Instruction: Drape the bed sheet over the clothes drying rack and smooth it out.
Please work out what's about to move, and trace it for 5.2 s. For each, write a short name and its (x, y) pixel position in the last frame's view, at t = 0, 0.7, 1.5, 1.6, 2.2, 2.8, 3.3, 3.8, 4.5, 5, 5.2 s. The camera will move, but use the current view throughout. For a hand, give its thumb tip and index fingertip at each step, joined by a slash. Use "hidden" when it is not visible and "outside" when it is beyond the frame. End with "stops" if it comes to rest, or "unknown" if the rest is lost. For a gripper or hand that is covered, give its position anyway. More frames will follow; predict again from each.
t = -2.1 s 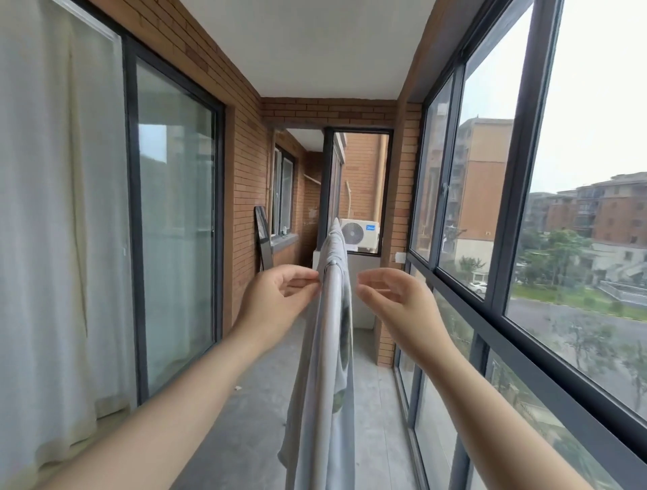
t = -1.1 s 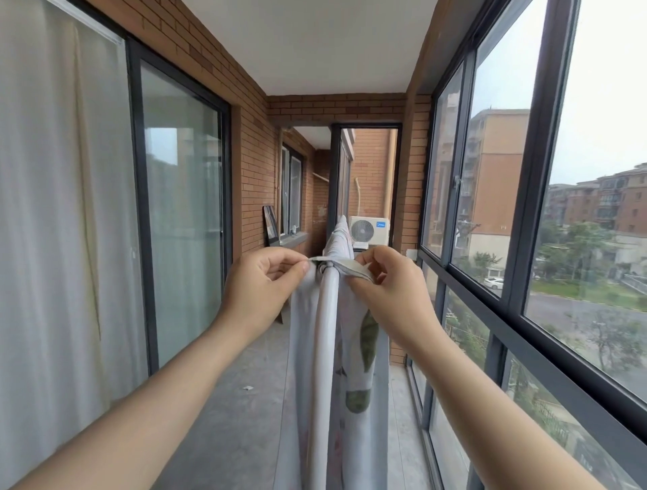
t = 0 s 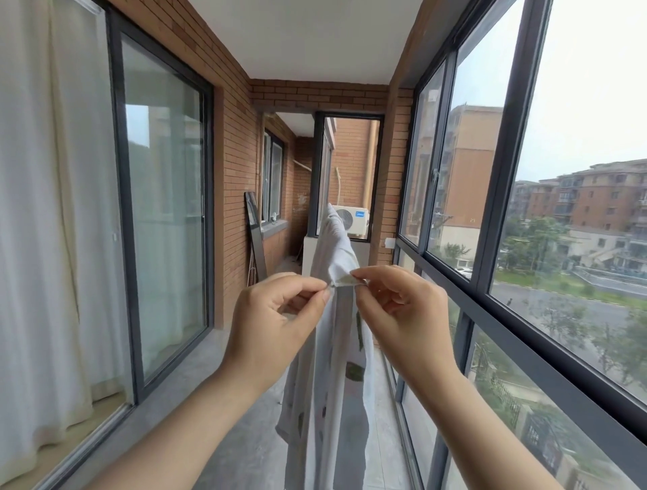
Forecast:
white floral bed sheet: (332, 359) (326, 371) (309, 386) (308, 390) (318, 410) (334, 454) (335, 451) (329, 454) (329, 416) (333, 409) (335, 402)
left hand: (324, 293)/(331, 291) (316, 324)/(333, 313) (260, 325)/(274, 317) (256, 331)/(271, 323) (262, 343)/(277, 333) (264, 391)/(280, 384) (263, 453)/(277, 447) outside outside outside outside
right hand: (364, 288)/(353, 275) (353, 258)/(362, 291) (370, 274)/(369, 279) (370, 277)/(369, 283) (392, 300)/(381, 317) (374, 419)/(374, 447) outside outside outside outside outside

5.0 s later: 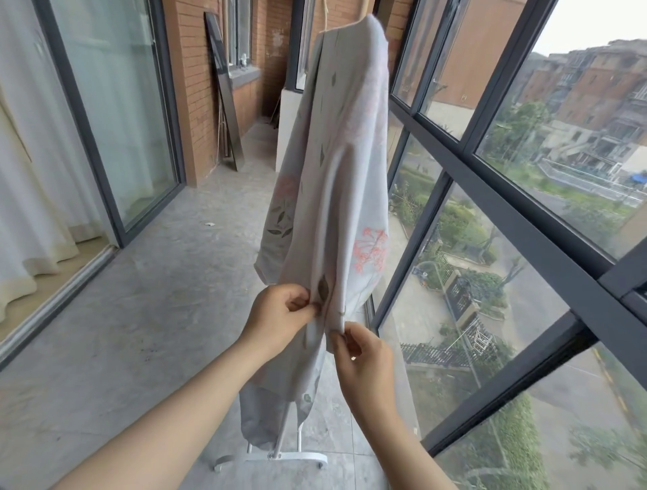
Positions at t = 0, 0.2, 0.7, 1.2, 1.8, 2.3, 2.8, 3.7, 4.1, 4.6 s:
white floral bed sheet: (323, 232) (325, 228) (328, 229) (330, 224) (364, 203) (364, 203) (364, 203) (364, 203) (364, 203) (383, 204)
left hand: (313, 309)/(313, 312) (283, 307)/(277, 315) (256, 302)/(255, 308) (256, 305)/(255, 310) (253, 322)/(249, 309) (203, 276)/(202, 266) (194, 166)/(196, 159) (290, 93)/(291, 87) (315, 80)/(333, 45) (340, 77)/(360, 31)
right hand: (337, 334)/(338, 351) (340, 344)/(336, 357) (326, 345)/(327, 358) (320, 341)/(321, 347) (319, 340)/(341, 353) (255, 278)/(259, 285) (234, 144)/(227, 149) (301, 63)/(294, 67) (316, 57)/(325, 35) (360, 79)/(381, 19)

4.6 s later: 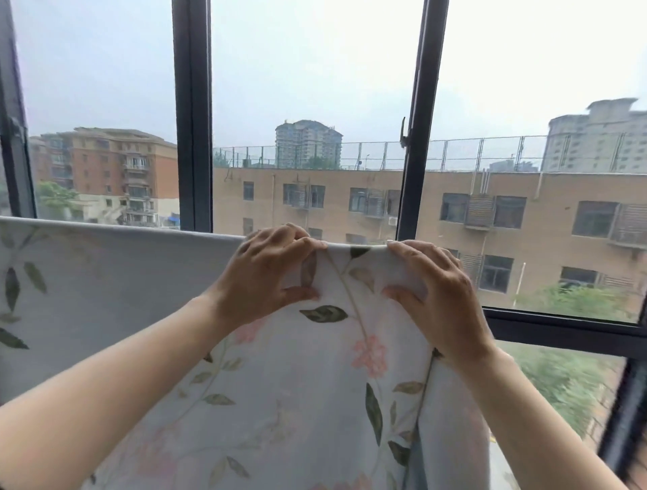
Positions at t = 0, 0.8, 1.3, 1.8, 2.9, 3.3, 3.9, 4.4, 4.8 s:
white floral bed sheet: (273, 374) (291, 372) (297, 353) (294, 361) (288, 367) (276, 359) (259, 360) (215, 359) (200, 359)
left hand: (319, 297)/(321, 248) (362, 286)/(373, 242) (374, 228)/(371, 241) (376, 240)/(371, 249) (335, 235)/(322, 257) (284, 249)/(291, 239) (221, 247)/(226, 236) (162, 245)/(170, 234) (103, 236)/(115, 225)
right hand: (386, 293)/(393, 244) (424, 246)/(425, 238) (418, 248)/(414, 248) (413, 266)/(415, 247) (416, 244)/(408, 262) (348, 244)/(350, 251) (359, 240)/(360, 258) (259, 237)/(264, 254) (223, 232)/(233, 251)

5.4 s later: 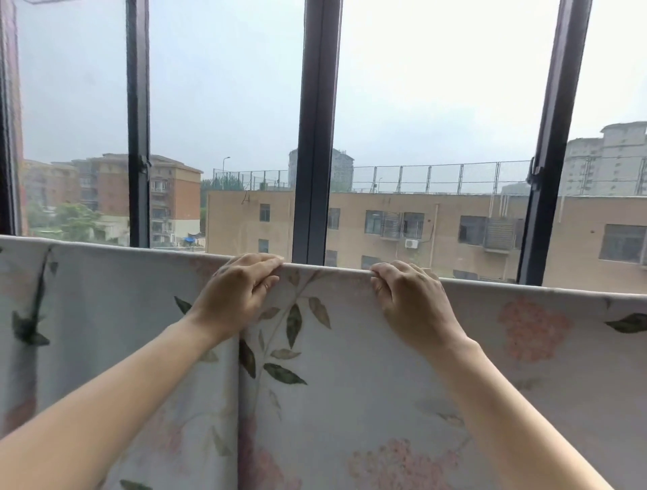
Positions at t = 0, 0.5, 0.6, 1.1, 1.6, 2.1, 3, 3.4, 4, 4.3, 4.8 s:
white floral bed sheet: (318, 384) (264, 366) (261, 363) (251, 361) (252, 361) (255, 361) (245, 367) (235, 360) (167, 347) (149, 348) (142, 346)
left hand: (272, 279)/(279, 258) (228, 264)/(229, 254) (223, 263)/(224, 253) (219, 261)/(224, 254) (206, 260)/(210, 252) (238, 259)/(239, 261) (160, 248)/(160, 252) (163, 247)/(170, 246) (157, 253)/(159, 252) (131, 254)/(132, 253) (132, 257)/(138, 245)
right hand: (377, 277)/(375, 276) (310, 269)/(312, 271) (312, 269)/(314, 273) (277, 262)/(287, 274) (281, 263)/(292, 275) (282, 263)/(291, 275) (285, 265)/(294, 273) (275, 262)/(286, 271) (211, 259)/(217, 261) (210, 257)/(214, 258) (209, 258)/(212, 259)

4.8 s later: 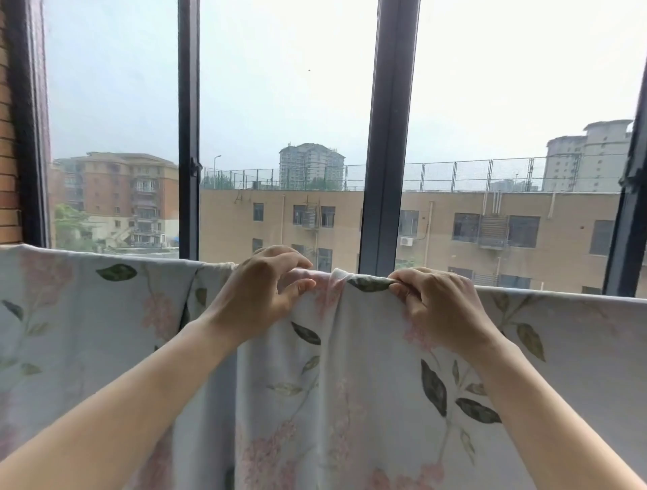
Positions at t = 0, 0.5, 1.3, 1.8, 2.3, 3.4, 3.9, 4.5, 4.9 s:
white floral bed sheet: (339, 389) (343, 385) (349, 387) (334, 372) (263, 372) (248, 369) (250, 369) (239, 366) (211, 365)
left hand: (311, 282)/(310, 268) (274, 270)/(279, 276) (289, 270)/(284, 275) (281, 272)/(287, 271) (233, 273)/(237, 256) (224, 264)/(231, 246) (208, 272)/(217, 270) (191, 266)/(197, 253) (154, 261)/(172, 245)
right hand: (393, 282)/(387, 281) (399, 283)/(393, 282) (395, 284)/(392, 283) (313, 273)/(322, 285) (287, 268)/(294, 283) (290, 276)/(294, 284) (288, 276)/(290, 283) (228, 263)/(241, 279) (203, 259)/(213, 278)

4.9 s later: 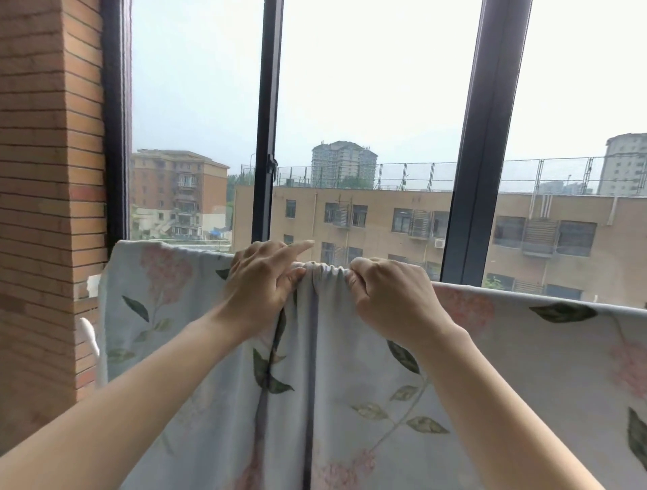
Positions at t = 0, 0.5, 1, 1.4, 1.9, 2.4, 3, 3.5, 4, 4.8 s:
white floral bed sheet: (369, 389) (317, 380) (327, 377) (329, 379) (304, 375) (258, 375) (245, 363) (234, 366) (229, 362) (197, 354)
left hand: (299, 266)/(309, 249) (274, 263)/(286, 259) (308, 271)/(312, 274) (270, 275)/(273, 270) (243, 264)/(249, 245) (227, 257)/(234, 254) (180, 250)/(191, 249) (180, 247)/(183, 246) (149, 242)/(154, 245) (132, 248)/(132, 245)
right hand: (352, 267)/(360, 288) (347, 268)/(359, 289) (350, 269)/(359, 284) (341, 268)/(351, 286) (285, 269)/(288, 271) (276, 264)/(287, 272) (271, 267)/(284, 273) (224, 258)/(233, 266) (220, 256)/(233, 266) (201, 250)/(211, 254)

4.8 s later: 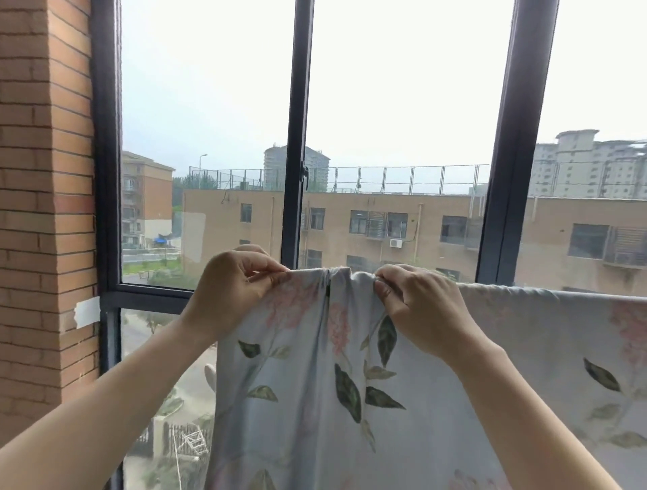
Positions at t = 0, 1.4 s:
white floral bed sheet: (414, 394) (376, 395)
left hand: (281, 277)/(289, 274) (239, 280)/(241, 284)

